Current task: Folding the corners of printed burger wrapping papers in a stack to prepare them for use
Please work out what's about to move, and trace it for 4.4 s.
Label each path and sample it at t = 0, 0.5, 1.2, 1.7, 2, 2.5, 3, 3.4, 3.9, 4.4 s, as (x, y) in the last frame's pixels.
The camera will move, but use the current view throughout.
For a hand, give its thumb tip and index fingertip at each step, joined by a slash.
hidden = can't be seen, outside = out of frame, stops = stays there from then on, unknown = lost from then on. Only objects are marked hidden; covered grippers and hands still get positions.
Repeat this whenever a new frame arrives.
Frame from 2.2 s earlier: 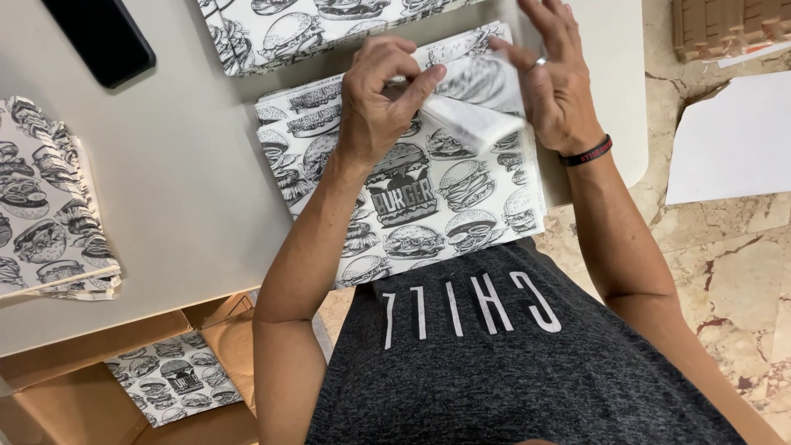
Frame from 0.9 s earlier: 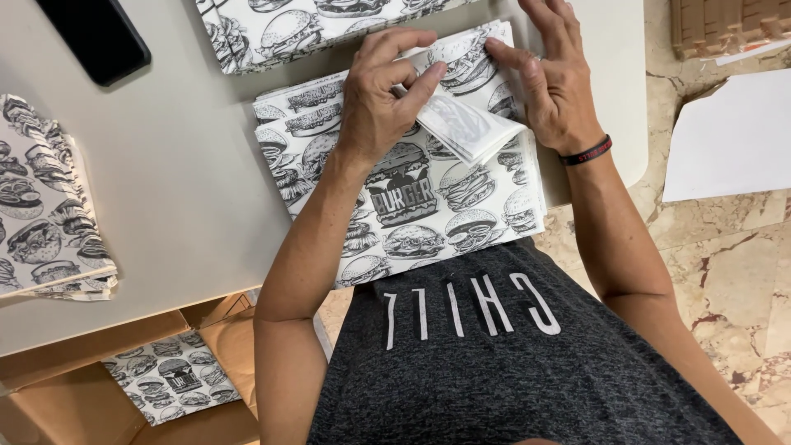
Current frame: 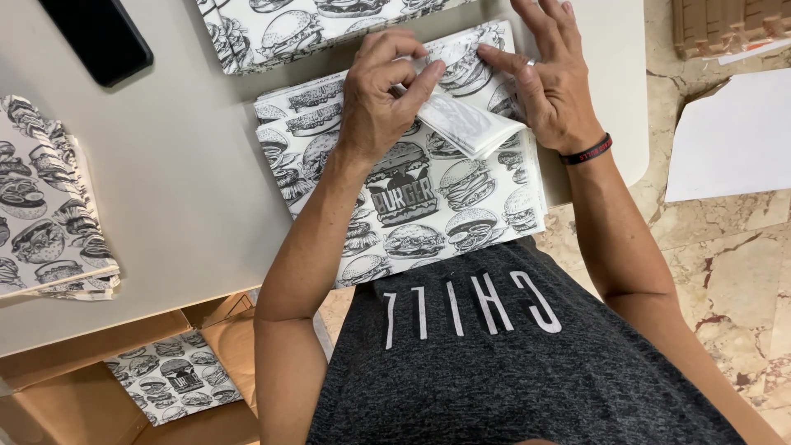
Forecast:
sheaf of burger-print wrapping papers: (403, 173) (401, 173) (402, 173) (403, 173) (402, 173) (402, 178) (400, 179) (400, 177) (404, 192) (440, 195)
left hand: (439, 66)/(420, 91) (435, 65)/(419, 90) (435, 65)/(417, 93) (439, 67)/(413, 98) (438, 69)/(416, 93) (440, 86)/(436, 59) (419, 77)/(430, 51) (305, 181)/(232, 153) (319, 181)/(224, 153) (284, 248)/(268, 228)
right hand: (523, 65)/(482, 49) (537, 53)/(496, 37) (544, 53)/(501, 38) (527, 65)/(485, 47) (553, 63)/(509, 19) (568, 86)/(509, 40) (494, 89)/(494, 68) (491, 83)/(512, 104) (504, 120)/(495, 115) (645, 158)/(660, 123)

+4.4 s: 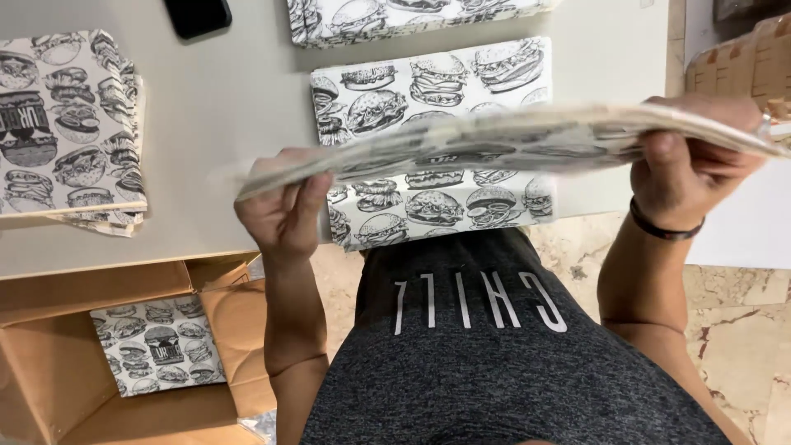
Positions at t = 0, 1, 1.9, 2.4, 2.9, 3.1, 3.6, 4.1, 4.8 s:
sheaf of burger-print wrapping papers: (476, 146) (434, 147) (434, 138) stops
left hand: (324, 175)/(315, 153) (354, 163)/(309, 121) (477, 71)/(479, 78) (494, 57)/(477, 80) (496, 59)/(475, 81) (498, 58)/(477, 75) (495, 55)/(475, 81) (507, 66)/(478, 74) (501, 59)/(475, 85)
right hand: (663, 138)/(678, 110) (527, 126)/(542, 157) (565, 60)/(569, 36) (544, 66)/(527, 43) (560, 58)/(530, 46) (562, 64)/(522, 52) (564, 54)/(532, 44) (580, 54)/(544, 33) (557, 58)/(523, 48)

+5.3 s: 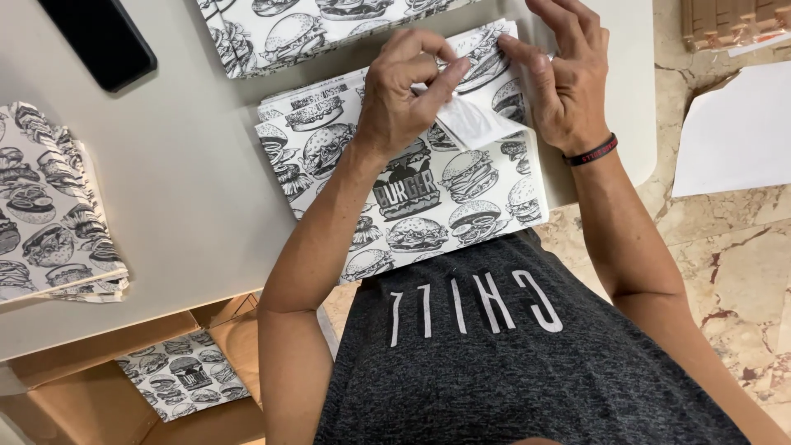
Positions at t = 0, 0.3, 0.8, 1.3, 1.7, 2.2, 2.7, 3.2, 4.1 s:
left hand: (462, 67)/(446, 102) (467, 66)/(446, 95) (467, 68)/(447, 44) (471, 83)/(460, 84) (473, 89)/(467, 85) (463, 96)/(459, 95) (472, 79)/(443, 86) (470, 84)/(459, 75) (473, 81)/(449, 50)
right hand: (536, 58)/(496, 45) (528, 68)/(489, 47) (552, 55)/(510, 40) (545, 56)/(504, 38) (550, 53)/(507, 36) (546, 60)/(504, 39) (528, 69)/(490, 48) (548, 60)/(505, 40) (565, 61)/(515, 30)

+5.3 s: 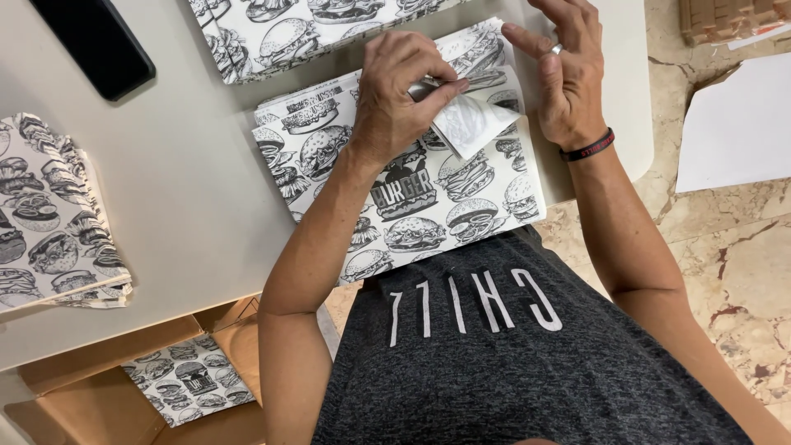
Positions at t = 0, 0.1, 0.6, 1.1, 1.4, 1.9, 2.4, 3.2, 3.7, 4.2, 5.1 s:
sheaf of burger-print wrapping papers: (400, 166) (401, 166) (403, 168) (405, 167) (402, 168) (399, 171) (397, 169) (400, 167) (401, 167) (401, 172) (383, 186)
left hand: (466, 83)/(448, 79) (465, 86)/(449, 82) (458, 89)/(480, 66) (465, 106)/(455, 96) (461, 98)/(450, 89) (442, 89)/(458, 88) (459, 99)/(433, 105) (464, 98)/(446, 92) (456, 86)/(428, 101) (460, 89)/(454, 50) (295, 213)/(232, 194)
right hand: (549, 57)/(503, 31) (548, 61)/(502, 34) (503, 76)/(504, 73) (508, 78)/(522, 86) (503, 91)/(523, 98) (518, 125)/(484, 117) (505, 71)/(479, 39) (541, 82)/(507, 24) (518, 68)/(482, 48) (565, 94)/(520, 50) (485, 118)/(483, 110)

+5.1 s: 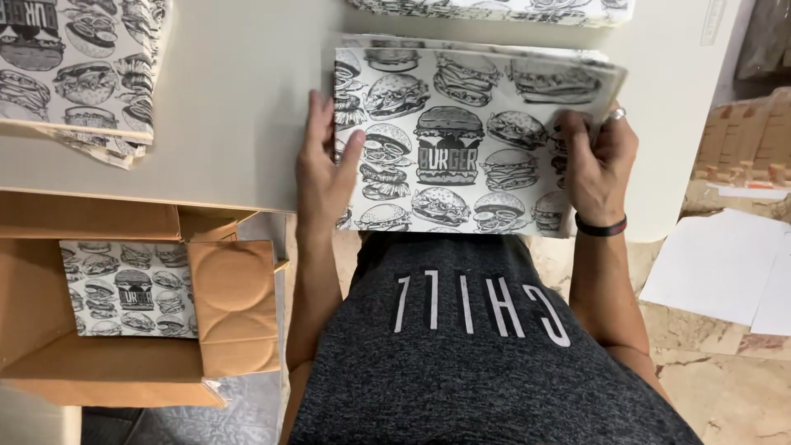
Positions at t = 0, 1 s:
sheaf of burger-print wrapping papers: (452, 143) (490, 133)
left hand: (359, 135)/(308, 92) (358, 148)/(340, 111)
right hand: (570, 118)/(569, 111) (624, 158)/(671, 141)

